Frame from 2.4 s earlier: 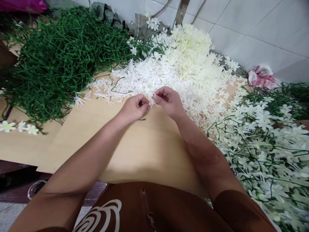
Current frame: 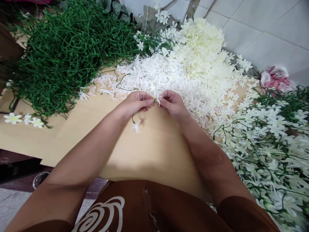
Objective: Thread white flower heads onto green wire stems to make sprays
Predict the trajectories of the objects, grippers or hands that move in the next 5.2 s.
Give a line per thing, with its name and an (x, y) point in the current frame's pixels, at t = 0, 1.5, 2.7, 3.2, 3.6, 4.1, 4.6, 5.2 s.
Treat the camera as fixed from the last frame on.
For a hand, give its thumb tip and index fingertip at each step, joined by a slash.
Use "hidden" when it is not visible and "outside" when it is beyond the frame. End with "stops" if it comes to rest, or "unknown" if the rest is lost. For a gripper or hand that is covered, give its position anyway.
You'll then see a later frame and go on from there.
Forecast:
green wire stem with a white flower: (133, 117) (138, 118) (138, 118) (140, 119) (141, 120) (144, 120) (145, 120) (141, 119)
left hand: (159, 102)/(152, 103) (161, 103)/(155, 106) (161, 100)/(152, 108) (161, 99)/(154, 109) (158, 100)/(154, 109) (154, 100)/(153, 107) (152, 101)/(151, 106) (157, 97)/(154, 106)
right hand: (157, 99)/(161, 100) (159, 100)/(162, 101) (157, 105)/(161, 104) (154, 107)/(158, 107) (155, 107)/(160, 108) (155, 103)/(160, 106) (151, 103)/(158, 105) (157, 103)/(158, 104)

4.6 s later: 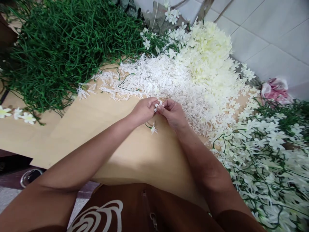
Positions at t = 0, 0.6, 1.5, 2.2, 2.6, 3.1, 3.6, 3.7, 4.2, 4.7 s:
left hand: (155, 105)/(154, 110) (161, 101)/(156, 110) (158, 101)/(156, 109) (159, 107)/(154, 113) (161, 103)/(155, 111) (161, 103)/(157, 111) (164, 102)/(159, 112) (164, 103)/(159, 112) stops
right hand: (155, 108)/(161, 109) (160, 108)/(161, 108) (156, 107)/(162, 108) (158, 109)/(162, 110) (159, 109)/(162, 110) (159, 108)/(164, 109) outside (234, 72)/(242, 73) (166, 88)/(165, 90) (186, 84)/(186, 91)

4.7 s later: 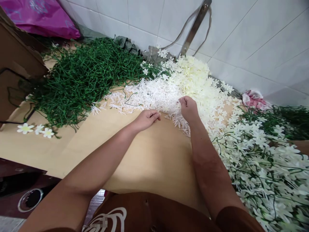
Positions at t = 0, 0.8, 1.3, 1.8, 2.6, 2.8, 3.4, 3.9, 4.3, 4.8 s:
forked green wire stem: (128, 100) (130, 104) (142, 124) (149, 128) stops
white flower head: (180, 101) (170, 108) (161, 113) (163, 110) (160, 110) (159, 112) (157, 113) (157, 113) (156, 113) (159, 112)
left hand: (162, 115)/(160, 121) (132, 94)/(131, 93) (146, 111)/(145, 110) (164, 110)/(159, 112) (156, 112)/(153, 114) (157, 112)/(154, 114) (156, 113)/(153, 115) (156, 113)/(153, 114) (158, 114)/(154, 114) (164, 114)/(157, 112)
right hand: (179, 98)/(180, 103) (167, 109)/(169, 109) (161, 114)/(158, 113) (165, 112)/(164, 111) (163, 108)/(165, 106) (162, 108)/(165, 108) (158, 113)/(160, 114) (159, 112)/(160, 114) (156, 113)/(158, 115) (161, 111)/(162, 111)

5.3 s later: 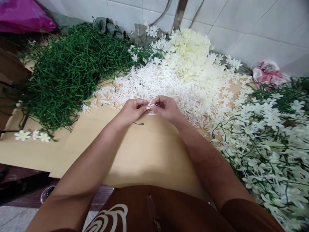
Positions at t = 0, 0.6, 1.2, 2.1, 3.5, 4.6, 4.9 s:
forked green wire stem: (139, 123) (133, 123) (142, 118) (140, 119) (140, 119) (139, 117) (130, 108)
white flower head: (150, 106) (144, 115) (153, 104) (150, 106) (151, 108) (151, 105) (138, 95)
left hand: (152, 108)/(150, 110) (136, 113)/(138, 113) (148, 107)/(147, 107) (149, 105)/(146, 107) (151, 106)/(151, 102) (153, 102)/(148, 100) (141, 93)/(137, 92)
right hand: (146, 108)/(152, 106) (143, 118)/(148, 115) (152, 106)/(156, 107) (148, 108)/(153, 108) (148, 109)/(153, 110) (150, 106)/(153, 106) (146, 115)/(146, 115)

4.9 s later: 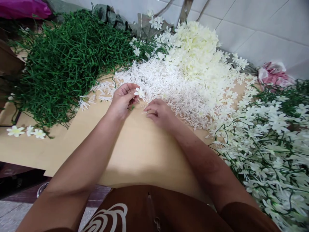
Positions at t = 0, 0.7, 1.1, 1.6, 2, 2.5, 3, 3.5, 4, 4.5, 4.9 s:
forked green wire stem: (131, 106) (136, 122) stops
white flower head: (140, 92) (155, 118) stops
white flower head: hidden hidden (163, 94) (154, 94) (152, 94) (152, 96) (151, 97) (154, 96) (152, 97) stops
left hand: (142, 90)/(138, 89) (150, 98)/(148, 96) (152, 99)/(151, 97) (156, 96)/(150, 96) (156, 95)/(148, 95) (156, 97)/(150, 96) (158, 99)/(151, 95) (155, 96)/(152, 94) (156, 98)/(150, 98) stops
right hand: (147, 113)/(147, 113) (171, 92)/(172, 93) (165, 91)/(164, 94) (153, 89)/(154, 91) (155, 89)/(160, 91) (154, 96)/(155, 96) (155, 97)/(154, 99) (153, 95)/(158, 95) (150, 100)/(152, 95) (151, 101)/(155, 96) (151, 101)/(157, 99)

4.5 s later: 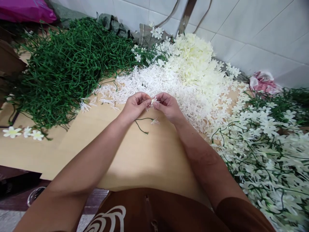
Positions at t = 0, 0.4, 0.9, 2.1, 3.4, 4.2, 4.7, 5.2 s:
forked green wire stem: (138, 124) (138, 124) (138, 124) (138, 124) (138, 124) (153, 116) (143, 120) (143, 119)
white flower head: (154, 121) (154, 121) (154, 121) (154, 121) (154, 121) (161, 114) (153, 122) (155, 121)
white flower head: (154, 101) (153, 102) (150, 103) (150, 100) (150, 100) (162, 99) (156, 104) (154, 105)
left hand: (156, 101)/(150, 100) (158, 102)/(151, 100) (156, 99)/(150, 102) (153, 99)/(148, 101) (156, 99)/(148, 99) (152, 118)/(148, 118) (154, 108)/(149, 108) (154, 107)/(149, 107)
right hand: (152, 105)/(155, 100) (152, 105)/(157, 103) (149, 102)/(152, 101) (148, 102)/(153, 104) (149, 101)/(151, 101) (163, 97)/(163, 97) (157, 103)/(158, 103) (152, 104)/(155, 104)

